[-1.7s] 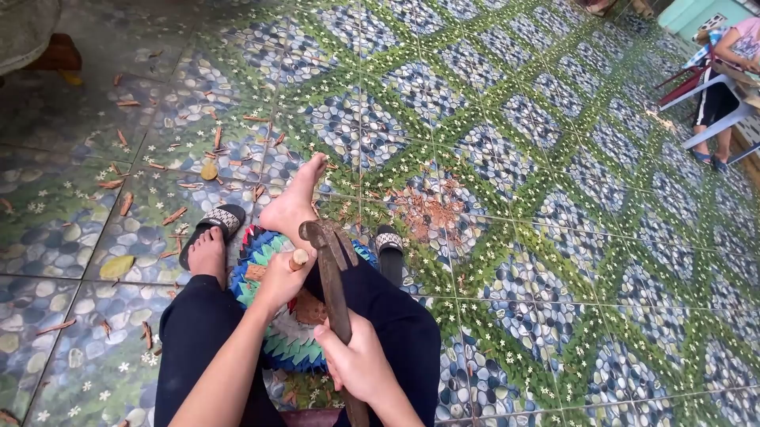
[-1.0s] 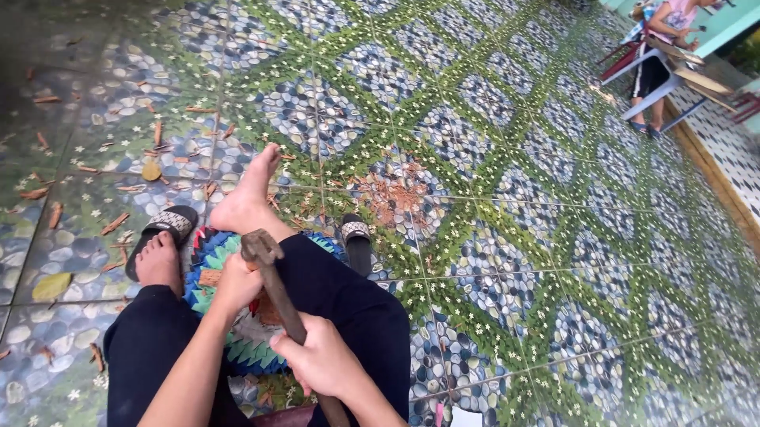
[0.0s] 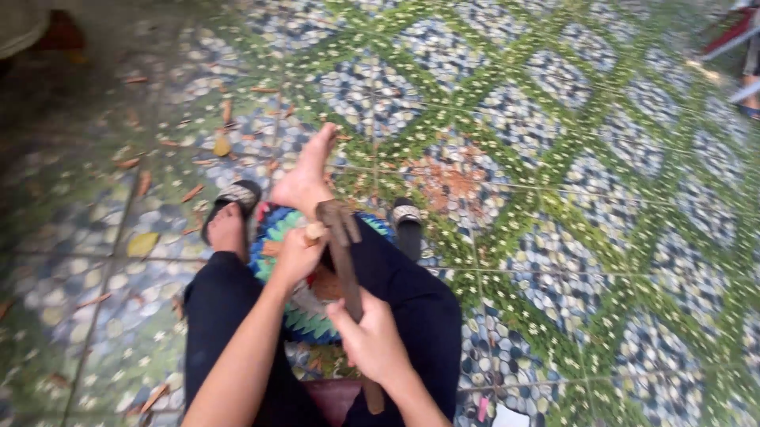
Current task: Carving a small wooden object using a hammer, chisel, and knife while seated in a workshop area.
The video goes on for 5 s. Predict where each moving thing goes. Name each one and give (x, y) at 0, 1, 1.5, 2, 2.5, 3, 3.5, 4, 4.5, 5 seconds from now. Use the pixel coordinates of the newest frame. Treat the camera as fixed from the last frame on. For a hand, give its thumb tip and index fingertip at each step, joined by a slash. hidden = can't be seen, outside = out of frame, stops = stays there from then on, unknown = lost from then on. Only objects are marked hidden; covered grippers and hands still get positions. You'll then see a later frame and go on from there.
claw hammer with wooden handle: (350, 291) (360, 271) (363, 253) (342, 281) (355, 257) (426, 230) (423, 225) (422, 227) (415, 227) (426, 221)
chisel with wooden handle: (310, 241) (305, 242) (299, 233) (302, 236) (300, 233) (299, 229) (305, 184) (276, 198) (300, 204) (313, 191)
left hand: (327, 232)/(318, 249) (338, 238)/(308, 247) (325, 227)/(300, 238) (326, 229)/(304, 241) (323, 225)/(308, 238) (332, 215)/(320, 221) (316, 164)/(304, 183) (286, 164)/(274, 186) (319, 180)/(300, 202) (324, 171)/(319, 187)
right hand: (330, 302)/(337, 316) (340, 302)/(354, 317) (343, 287)/(358, 301) (325, 306)/(337, 314) (334, 289)/(345, 297) (408, 249)/(414, 255) (406, 246)/(409, 250) (407, 241)/(413, 250) (400, 242)/(405, 248) (412, 242)/(414, 249)

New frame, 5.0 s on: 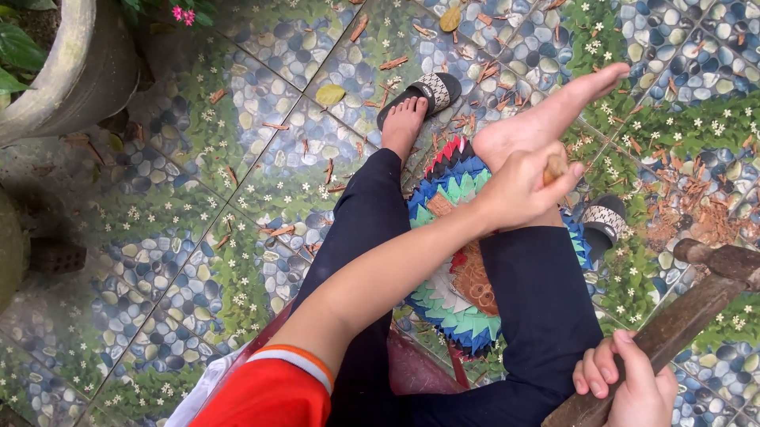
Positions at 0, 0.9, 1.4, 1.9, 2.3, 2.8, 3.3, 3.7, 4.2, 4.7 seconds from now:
claw hammer with wooden handle: (671, 329) (668, 349) (664, 347) (659, 343) (666, 358) (667, 371) stops
chisel with wooden handle: (540, 184) (551, 217) (554, 232) (514, 160) (492, 175) (424, 219) (423, 222) (425, 223) (438, 219) (450, 230)
left hand: (579, 169)/(551, 183) (594, 213)/(566, 215) (597, 236)/(567, 232) (549, 139)/(539, 152) (539, 154)/(514, 169) (464, 232)/(465, 239) (468, 234)/(473, 232) (467, 230)/(466, 232) (464, 232)/(458, 239) (493, 243)/(495, 259)
right hand: (620, 332)/(615, 343) (623, 339)/(626, 357) (620, 339)/(620, 362) (617, 334)/(617, 359) (627, 345)/(626, 363) (634, 350)/(631, 373) stops

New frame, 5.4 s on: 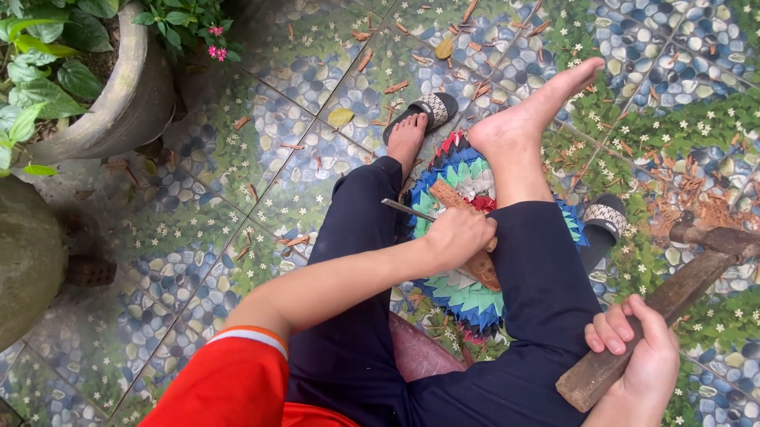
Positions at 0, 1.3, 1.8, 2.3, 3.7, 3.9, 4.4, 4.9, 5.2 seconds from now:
claw hammer with wooden handle: (660, 308) (657, 307) (671, 303) (675, 309) (677, 303) (675, 304) (679, 308) (665, 304) (655, 301)
chisel with wooden handle: (432, 219) (426, 218) (436, 215) (435, 173) (412, 114) (385, 95) (261, 175) (201, 217) (315, 252)
left hand: (471, 230)/(476, 235) (459, 228)/(468, 227) (473, 228)/(479, 238) (474, 193)/(473, 195) (472, 123)/(484, 112) (445, 76)/(450, 76) (353, 156)/(303, 172) (244, 194)/(227, 222) (369, 255)/(351, 247)
right hand: (634, 298)/(629, 316) (628, 296)/(625, 315) (642, 294)/(639, 311) (645, 297)/(642, 315) (644, 295)/(643, 314) (649, 294)/(646, 311) (650, 287)/(649, 311) (555, 262)/(562, 210) (576, 268)/(597, 276)

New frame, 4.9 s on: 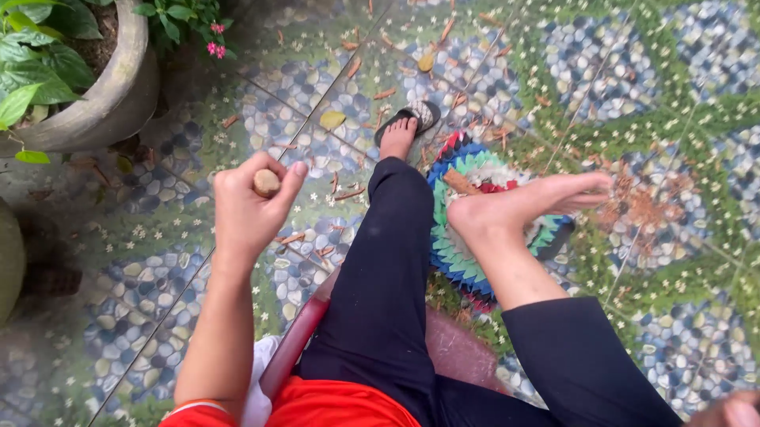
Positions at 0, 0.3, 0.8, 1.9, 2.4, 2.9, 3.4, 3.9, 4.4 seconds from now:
claw hammer with wooden handle: (629, 252) (625, 247) (617, 239) (600, 377) (599, 369) stops
chisel with wooden handle: (264, 186) (360, 221) (377, 226) (362, 225) stops
left hand: (304, 165)/(286, 192) (409, 221)/(390, 217) (444, 240)/(429, 228) (425, 238)/(417, 216) (427, 243)/(413, 221) stops
right hand: (563, 215)/(572, 172) (588, 211)/(584, 232) (590, 201)/(587, 229) (593, 381)/(602, 392) (590, 375)/(597, 384) (590, 372)/(595, 384) (590, 373)/(597, 384) (591, 374)/(599, 388) (597, 374)/(605, 389)

